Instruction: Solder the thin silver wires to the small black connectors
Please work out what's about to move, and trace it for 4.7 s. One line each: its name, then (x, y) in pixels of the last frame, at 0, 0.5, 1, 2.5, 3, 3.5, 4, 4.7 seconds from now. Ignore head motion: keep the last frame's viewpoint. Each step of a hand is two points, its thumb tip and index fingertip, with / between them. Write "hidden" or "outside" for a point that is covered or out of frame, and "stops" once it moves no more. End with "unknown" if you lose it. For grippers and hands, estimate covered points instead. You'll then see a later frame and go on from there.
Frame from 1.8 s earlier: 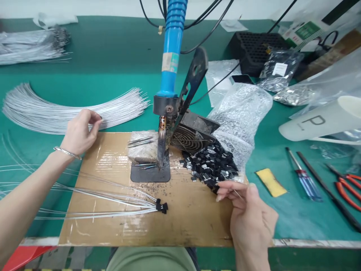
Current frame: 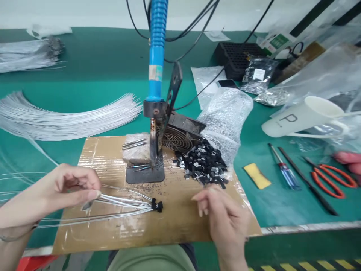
few thin silver-white wires: (50, 157) (57, 175) (73, 184) (95, 188) stops
thin solder wire: (204, 198) (179, 211) (179, 217) (180, 206) (179, 200) (180, 203) (177, 202) (176, 200)
left hand: (99, 198)/(87, 207) (112, 204)/(103, 209) (144, 217)/(144, 205) (150, 194)/(145, 200) (151, 191)/(147, 200) (151, 192)/(147, 203) stops
right hand: (207, 191)/(194, 204) (154, 206)/(159, 219) (156, 208)/(159, 221) (160, 196)/(151, 199) (159, 194)/(153, 195) (157, 195)/(156, 199) (158, 194)/(150, 195) (157, 193)/(152, 196)

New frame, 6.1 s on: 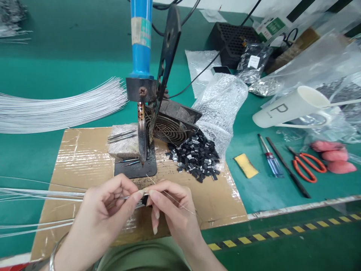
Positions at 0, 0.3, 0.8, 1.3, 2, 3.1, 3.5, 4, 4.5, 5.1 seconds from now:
left hand: (146, 192)/(137, 206) (142, 188)/(137, 201) (136, 191)/(137, 198) (135, 186)/(134, 194) (137, 189)/(136, 196) (138, 191)/(137, 198) (137, 193)/(135, 200) (137, 192)/(135, 198) (136, 191)/(135, 196) (137, 190)/(137, 195)
right hand: (150, 193)/(145, 198) (149, 191)/(145, 194) (149, 188)/(144, 193) (154, 183)/(145, 186) (147, 189)/(143, 192) (150, 189)/(147, 194) (148, 190)/(147, 196) (149, 190)/(146, 195) (149, 190)/(146, 196) (149, 189)/(143, 192)

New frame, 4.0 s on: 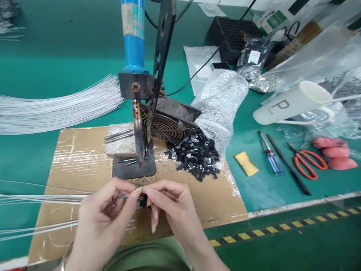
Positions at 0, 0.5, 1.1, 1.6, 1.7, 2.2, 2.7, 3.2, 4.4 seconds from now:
few thin silver-white wires: (70, 197) (70, 197) (70, 199) (70, 201) (70, 201) (70, 199) (72, 192) (74, 192) (73, 188)
thin solder wire: (170, 196) (169, 196) (168, 201) (201, 199) (206, 199) (201, 198) (193, 197) (177, 196) (186, 198)
small black connector: hidden hidden hidden (179, 168) (179, 168) (177, 172) (161, 180) (144, 184) (145, 180)
left hand: (136, 193)/(134, 199) (134, 192)/(134, 197) (135, 191)/(135, 196) (133, 189)/(136, 191) (134, 189)/(135, 191) (133, 187)/(132, 190) (134, 187)/(133, 191) (140, 189)/(139, 195) (141, 180)/(141, 186)
right hand: (147, 191)/(145, 196) (147, 191)/(145, 197) (147, 190)/(141, 193) (182, 170)/(178, 169) (183, 169)/(179, 168) (182, 172)/(178, 172) (162, 176)/(160, 176) (144, 185)/(145, 185) (174, 184)/(166, 160)

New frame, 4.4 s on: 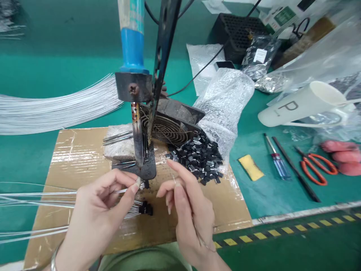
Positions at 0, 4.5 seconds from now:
left hand: (140, 184)/(141, 191) (135, 179)/(128, 180)
right hand: (175, 189)/(167, 163) (171, 192)/(173, 204)

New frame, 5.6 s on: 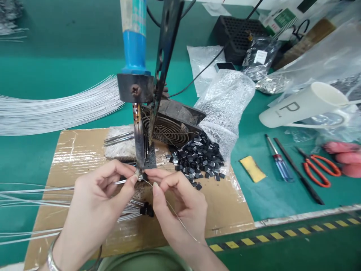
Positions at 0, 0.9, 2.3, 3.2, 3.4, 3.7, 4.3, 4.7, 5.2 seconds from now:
few thin silver-white wires: (69, 188) (66, 183) (63, 182) (63, 183) (62, 182) (63, 183) (62, 182) stops
right hand: (153, 189)/(157, 197) (152, 184)/(156, 193) (151, 185)/(154, 194) (150, 188)/(153, 197) (151, 187)/(152, 196) (152, 186)/(153, 195) (151, 186)/(151, 194) stops

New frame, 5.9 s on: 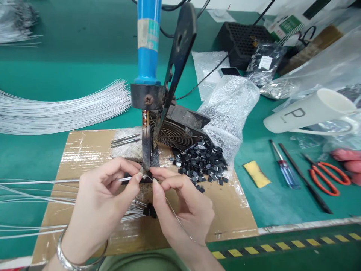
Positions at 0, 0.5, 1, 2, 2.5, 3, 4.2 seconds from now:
right hand: (156, 187)/(155, 195) (156, 187)/(156, 194) (154, 187)/(155, 194) (155, 186)/(152, 191) (154, 187)/(152, 192) (154, 186)/(152, 192) (154, 185)/(150, 189)

